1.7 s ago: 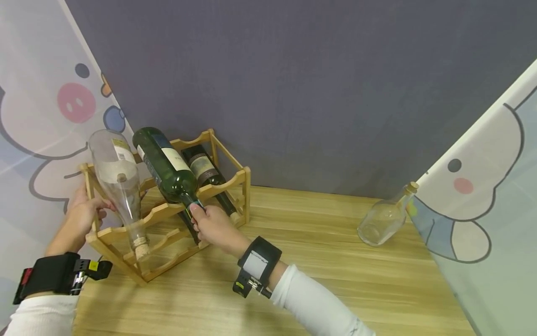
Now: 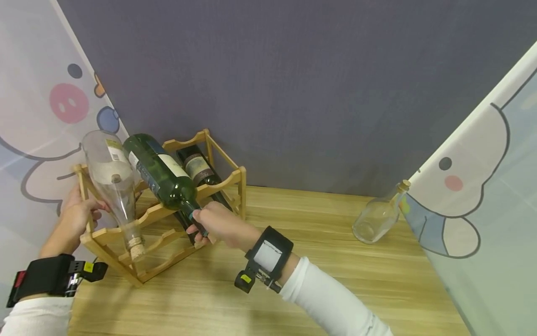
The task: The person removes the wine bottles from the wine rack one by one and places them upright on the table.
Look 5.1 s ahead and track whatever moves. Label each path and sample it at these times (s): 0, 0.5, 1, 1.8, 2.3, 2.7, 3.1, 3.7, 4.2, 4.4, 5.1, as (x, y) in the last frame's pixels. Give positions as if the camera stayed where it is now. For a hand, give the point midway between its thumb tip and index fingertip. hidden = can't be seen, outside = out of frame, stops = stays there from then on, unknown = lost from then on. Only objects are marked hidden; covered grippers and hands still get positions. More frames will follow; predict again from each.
green wine bottle with blue and cream label: (164, 175) (163, 177) (163, 175) (172, 167) (187, 164) (202, 158) (212, 156) (232, 154) (252, 152) (258, 151) (270, 157)
right hand: (185, 222) (182, 222) (186, 218) (197, 212) (211, 207) (224, 202) (237, 199) (255, 197) (274, 193) (279, 192) (290, 195)

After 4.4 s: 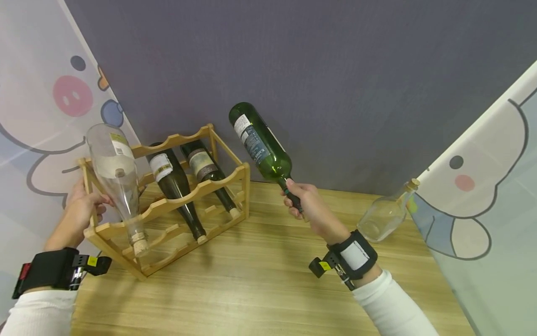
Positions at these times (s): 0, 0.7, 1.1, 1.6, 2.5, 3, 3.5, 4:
green wine bottle with blue and cream label: (263, 147) (275, 154) (280, 162) (285, 174) (287, 191) (290, 194) (291, 196) (291, 199)
right hand: (283, 190) (295, 192) (301, 199) (306, 208) (311, 220) (313, 221) stops

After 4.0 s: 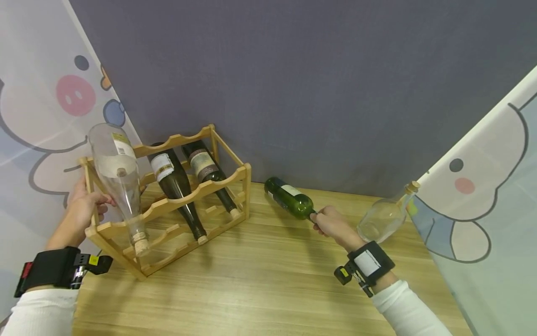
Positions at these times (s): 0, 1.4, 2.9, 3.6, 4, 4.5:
right hand: (315, 225) (318, 201) (336, 186) (305, 198) (287, 216) (284, 218)

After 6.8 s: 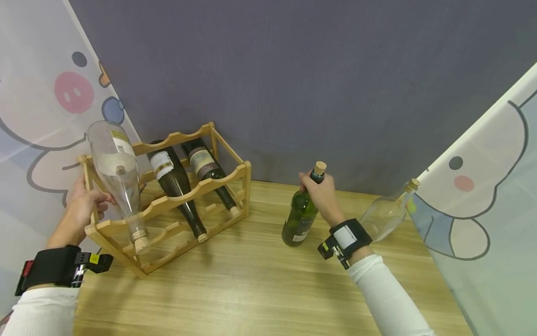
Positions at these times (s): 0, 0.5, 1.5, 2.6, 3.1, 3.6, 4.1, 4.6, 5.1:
green wine bottle with blue and cream label: (302, 212) (302, 212) (320, 215) (356, 222) (363, 225) (374, 226) (378, 228) (383, 229) (385, 230)
right hand: (303, 180) (305, 180) (328, 181) (374, 188) (382, 189) (394, 191) (399, 192) (406, 194) (407, 195)

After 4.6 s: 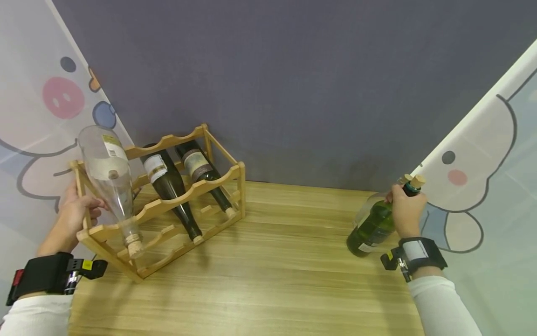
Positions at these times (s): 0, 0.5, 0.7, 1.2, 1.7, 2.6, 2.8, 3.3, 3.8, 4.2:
green wine bottle with blue and cream label: (376, 225) (377, 226) (378, 226) (381, 228) (389, 230) (396, 232) (396, 232) (385, 237) stops
right hand: (401, 190) (402, 190) (403, 191) (407, 191) (416, 194) (425, 196) (426, 192) (479, 144) (392, 102) (262, 120)

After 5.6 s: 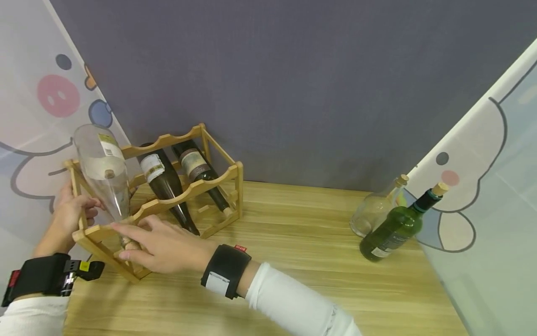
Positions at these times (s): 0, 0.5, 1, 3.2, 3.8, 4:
clear wine bottle with cream label: (106, 179) (106, 179) (107, 179) (101, 180) (117, 168) (119, 166)
right hand: (103, 245) (101, 244) (101, 241) (124, 235) (148, 221) (154, 219)

